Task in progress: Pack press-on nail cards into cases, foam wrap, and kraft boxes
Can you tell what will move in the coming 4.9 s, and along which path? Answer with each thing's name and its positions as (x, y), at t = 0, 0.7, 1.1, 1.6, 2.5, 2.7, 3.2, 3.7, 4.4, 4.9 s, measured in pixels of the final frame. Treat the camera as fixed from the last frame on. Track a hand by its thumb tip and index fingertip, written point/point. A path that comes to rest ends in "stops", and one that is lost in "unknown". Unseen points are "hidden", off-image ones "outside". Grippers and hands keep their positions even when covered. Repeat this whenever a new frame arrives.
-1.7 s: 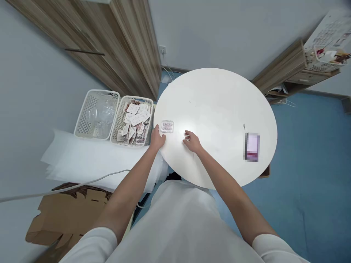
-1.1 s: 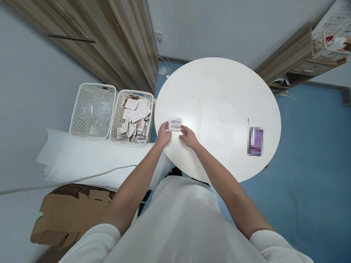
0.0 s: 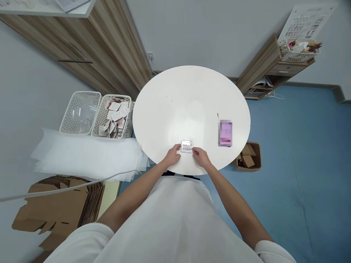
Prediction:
white foam wrap sheet: (189, 130) (189, 133) (190, 133) (189, 134) (189, 133) (189, 137) (188, 138) (189, 137) (189, 138) (187, 145)
left hand: (179, 156)/(182, 145) (178, 161)/(178, 161) (177, 157)/(178, 160) (177, 144)/(177, 140) (182, 159)/(184, 152) (181, 165)/(184, 158) (183, 157)/(184, 151) (181, 148)/(181, 144) (182, 159)/(186, 149) (180, 162)/(185, 154)
right hand: (195, 154)/(191, 149) (195, 163)/(194, 163) (197, 160)/(196, 163) (198, 152)/(197, 150) (190, 159)/(189, 153) (189, 165)/(188, 159) (190, 155)/(190, 153) (196, 151)/(196, 147) (191, 158)/(190, 151) (190, 165)/(190, 157)

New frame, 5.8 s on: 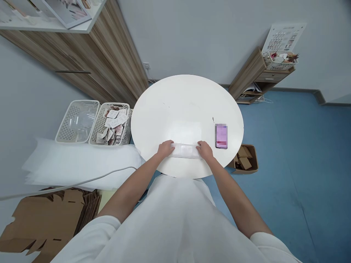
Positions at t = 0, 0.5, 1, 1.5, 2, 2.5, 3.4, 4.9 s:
white foam wrap sheet: (185, 144) (186, 143) (188, 153) (185, 147) (187, 146) (187, 145) (183, 145) (177, 144)
left hand: (173, 148)/(173, 143) (183, 159)/(185, 148) (185, 169)/(187, 161) (176, 150)/(176, 144) (184, 160)/(188, 152) (183, 158)/(190, 152) (190, 156)/(184, 145) (173, 152)/(171, 152)
right hand: (198, 147)/(198, 144) (189, 159)/(187, 151) (192, 169)/(191, 162) (193, 145)/(194, 142) (202, 157)/(210, 155) (198, 148)/(201, 145) (191, 153)/(189, 148) (184, 155)/(182, 147)

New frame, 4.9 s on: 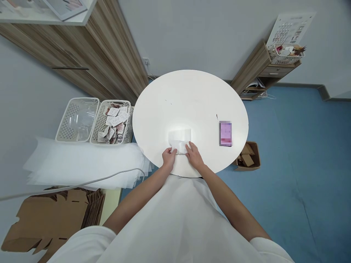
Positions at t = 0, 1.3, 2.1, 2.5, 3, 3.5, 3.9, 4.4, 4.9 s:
white foam wrap sheet: (180, 142) (185, 139) (185, 149) (184, 145) (184, 144) (184, 144) (184, 143) (184, 143) (174, 138)
left hand: (176, 150)/(175, 150) (182, 150)/(186, 145) (184, 159)/(187, 149) (183, 154)/(184, 150) (179, 145)/(175, 141) (179, 145)/(178, 143) (178, 145)/(176, 143) (179, 145)/(176, 146) (169, 143)/(167, 140)
right hand: (188, 153)/(185, 145) (187, 145)/(188, 144) (189, 163)/(184, 151) (187, 153)/(187, 154) (188, 144)/(191, 140) (188, 145)/(190, 144) (191, 147)/(192, 143) (189, 144)/(190, 143) (180, 142)/(181, 139)

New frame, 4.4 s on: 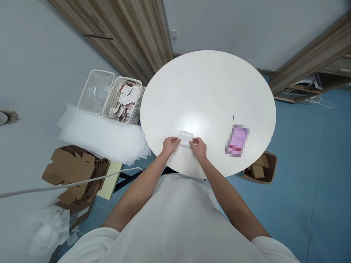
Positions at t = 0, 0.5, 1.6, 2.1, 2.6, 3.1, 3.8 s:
white foam wrap sheet: (186, 139) (176, 131) (151, 108) stops
left hand: (180, 140)/(178, 139) (171, 135)/(171, 131) (149, 114)/(146, 107) (149, 120)/(144, 112) (154, 139)/(154, 132) (150, 164)/(151, 157) (87, 184)/(88, 181)
right hand: (191, 142)/(193, 141) (182, 137)/(185, 134) (154, 117)/(162, 108) (155, 126)/(165, 117) (171, 151)/(174, 145) (167, 162)/(166, 157) (106, 176)/(107, 172)

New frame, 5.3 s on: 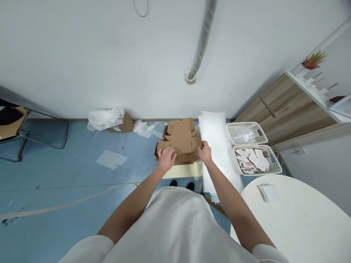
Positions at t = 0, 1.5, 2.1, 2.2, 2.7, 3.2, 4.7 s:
brown kraft folding box: (179, 137) (244, 187) outside outside outside outside (282, 262)
left hand: (175, 155)/(176, 152) (221, 172)/(221, 168) (276, 249)/(279, 232) (276, 251)/(280, 236) (268, 259)/(278, 246) (256, 262)/outside outside/(286, 262)
right hand: (199, 148)/(199, 142) (260, 232)/(261, 227) outside outside outside outside outside

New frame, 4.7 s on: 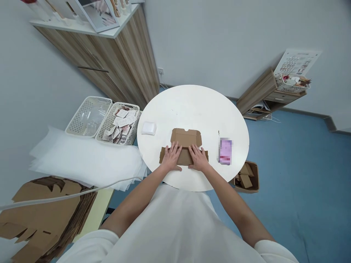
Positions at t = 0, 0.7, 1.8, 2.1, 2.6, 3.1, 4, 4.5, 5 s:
left hand: (181, 169)/(182, 147) (169, 163)/(168, 154) (169, 157)/(170, 156) (171, 157)/(171, 156) (174, 171)/(176, 146) (174, 168)/(179, 146) (177, 171)/(180, 149) (176, 175)/(179, 151) (176, 176)/(179, 152)
right hand: (189, 168)/(188, 148) (187, 167)/(188, 149) (184, 172)/(186, 151) (184, 170)/(187, 150) (186, 170)/(187, 149) (198, 162)/(209, 152) (195, 161)/(199, 157) (196, 162)/(199, 163) (196, 165)/(198, 166)

